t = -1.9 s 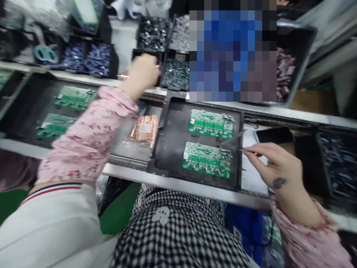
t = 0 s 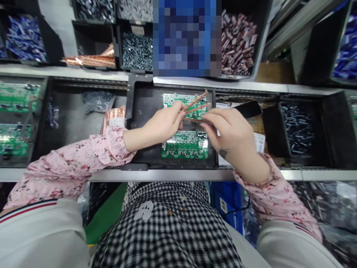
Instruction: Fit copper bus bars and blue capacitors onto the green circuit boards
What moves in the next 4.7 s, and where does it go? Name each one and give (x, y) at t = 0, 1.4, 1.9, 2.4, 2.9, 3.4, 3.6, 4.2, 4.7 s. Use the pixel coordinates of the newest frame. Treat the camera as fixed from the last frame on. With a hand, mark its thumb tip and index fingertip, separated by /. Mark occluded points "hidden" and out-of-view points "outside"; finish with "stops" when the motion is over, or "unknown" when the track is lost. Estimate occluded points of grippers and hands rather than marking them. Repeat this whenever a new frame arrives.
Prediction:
copper bus bar: (197, 109) (184, 106) stops
copper bus bar: (194, 102) (176, 98) (161, 93) (182, 118) (175, 121) (174, 123) (173, 125) (181, 137) (184, 142)
left hand: (184, 114)/(184, 117) (160, 98)/(164, 102) (149, 101)/(152, 96) (169, 121)/(170, 122) (164, 122)/(164, 124) (163, 123)/(164, 125) (164, 125)/(163, 127) (175, 136)/(173, 142) unknown
right hand: (205, 126)/(198, 120) (188, 115)/(183, 116) (186, 114)/(183, 115) (190, 142)/(184, 141) (191, 144)/(185, 143) (190, 144)/(182, 143) (190, 145)/(181, 144) (190, 145)/(181, 141) (193, 155)/(184, 153)

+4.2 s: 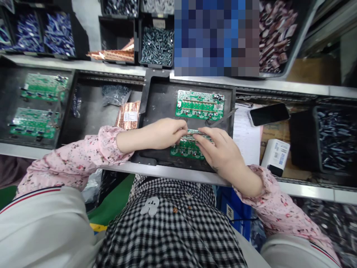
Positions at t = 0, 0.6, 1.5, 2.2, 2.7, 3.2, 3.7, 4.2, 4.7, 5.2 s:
handful of blue capacitors: hidden hidden (209, 26) (207, 110) (205, 142) (202, 135) (202, 136) (200, 138) (203, 134) (204, 134)
blue capacitor: hidden hidden hidden hidden (238, 111) (220, 108) (217, 108) stops
right hand: (201, 144)/(192, 140) (203, 155)/(193, 151) (210, 128)/(207, 130) (235, 134)/(243, 107) (233, 116)/(229, 111) (221, 107)/(216, 108) (215, 125)/(209, 111) (219, 116)/(221, 116) (216, 115)/(219, 116) (217, 117)/(220, 116)

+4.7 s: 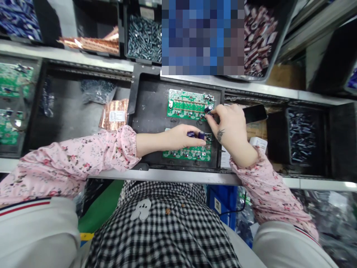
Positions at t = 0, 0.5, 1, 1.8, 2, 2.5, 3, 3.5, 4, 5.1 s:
handful of blue capacitors: (196, 136) (196, 135) (195, 136) (193, 132) (191, 139) (191, 134) (192, 133) (181, 170) (189, 170) (193, 196)
left hand: (209, 144)/(203, 144) (205, 144)/(202, 145) (202, 144)/(199, 143) (201, 140)/(205, 140) (197, 136)/(206, 137) (204, 121)/(199, 130) (205, 117)/(201, 129) (187, 168)/(191, 163) (197, 162)/(199, 161) (201, 198)/(206, 194)
right hand: (207, 116)/(209, 117) (207, 118)/(210, 117) (207, 119)/(209, 118) (212, 126)/(211, 121) (216, 112)/(213, 110) (216, 113)/(212, 111) (202, 130)/(202, 120) (216, 120)/(216, 115) (213, 121)/(212, 119) (210, 168)/(206, 160)

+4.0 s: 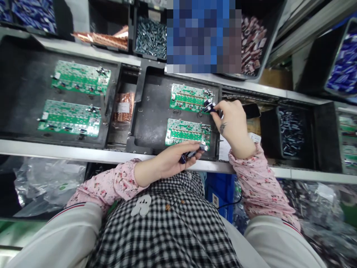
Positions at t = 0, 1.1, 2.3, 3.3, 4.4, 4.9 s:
handful of blue capacitors: (191, 154) (194, 178) (192, 165) (229, 136) (221, 131) (228, 127)
blue capacitor: hidden (209, 152) (209, 144) stops
left hand: (198, 147)/(200, 145) (202, 178)/(206, 177) (201, 157)/(203, 157) (232, 128)/(232, 134) (226, 128)/(235, 125) (227, 129)/(235, 127)
right hand: (212, 112)/(210, 111) (210, 154)/(205, 148) (207, 150)/(202, 138) (230, 150)/(230, 146) (240, 146)/(234, 141) (238, 147)/(232, 142)

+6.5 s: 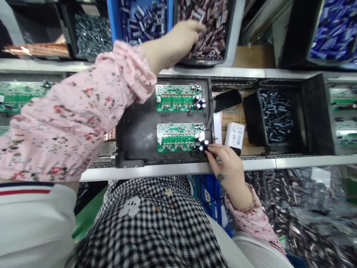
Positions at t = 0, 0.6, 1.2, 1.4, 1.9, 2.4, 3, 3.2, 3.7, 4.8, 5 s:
black tray with two green circuit boards: (166, 119) (166, 119) (166, 119) (166, 119) (166, 119) (166, 119) (166, 119) (163, 121) (244, 117) hidden hidden
black tray with two green circuit boards: (14, 115) (14, 115) (14, 115) (14, 115) (14, 115) (12, 121) (57, 118) (60, 121) (140, 122) (125, 120) (125, 120)
blue capacitor: (206, 146) (182, 148) hidden hidden hidden hidden hidden hidden hidden hidden hidden
brown capacitor: hidden hidden (149, 153) (153, 152) (156, 143) (181, 106) (181, 106) (181, 106) hidden hidden hidden
left hand: (194, 44)/(207, 35) (171, 131)/(168, 145) (130, 148)/(145, 159) (129, 149)/(147, 155) (137, 144)/(140, 150) (68, 165)/(46, 139) (111, 163)/(115, 154) (123, 164)/(128, 153) (104, 163)/(113, 154) outside outside
right hand: (207, 152)/(206, 149) (166, 143)/(161, 121) (160, 107)/(159, 107) (160, 108)/(160, 107) (153, 114)/(155, 106) (172, 108)/(170, 107) (166, 114)/(166, 100) (148, 154)/(146, 130) (213, 149)/(217, 134) unknown

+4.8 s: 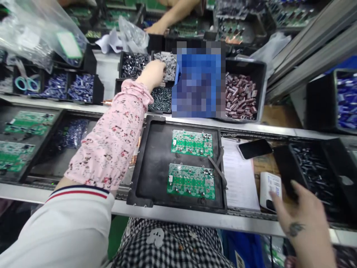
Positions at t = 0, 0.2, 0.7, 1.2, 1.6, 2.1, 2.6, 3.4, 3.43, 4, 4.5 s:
small silver component: hidden hidden hidden (211, 157) (224, 142) (214, 139) (213, 137) (212, 137) (212, 137) hidden hidden
small silver component: hidden hidden hidden hidden hidden hidden hidden (202, 157) (202, 157) (206, 158) (217, 174)
left hand: (167, 72)/(164, 70) (166, 69)/(162, 71) (162, 64)/(163, 62) (208, 158)/(206, 153) (205, 157)/(205, 156) (202, 162)/(210, 160) (203, 161)/(207, 161) (201, 153)/(201, 162) (202, 154)/(201, 163) (205, 152)/(200, 162) (168, 84)/(165, 77)

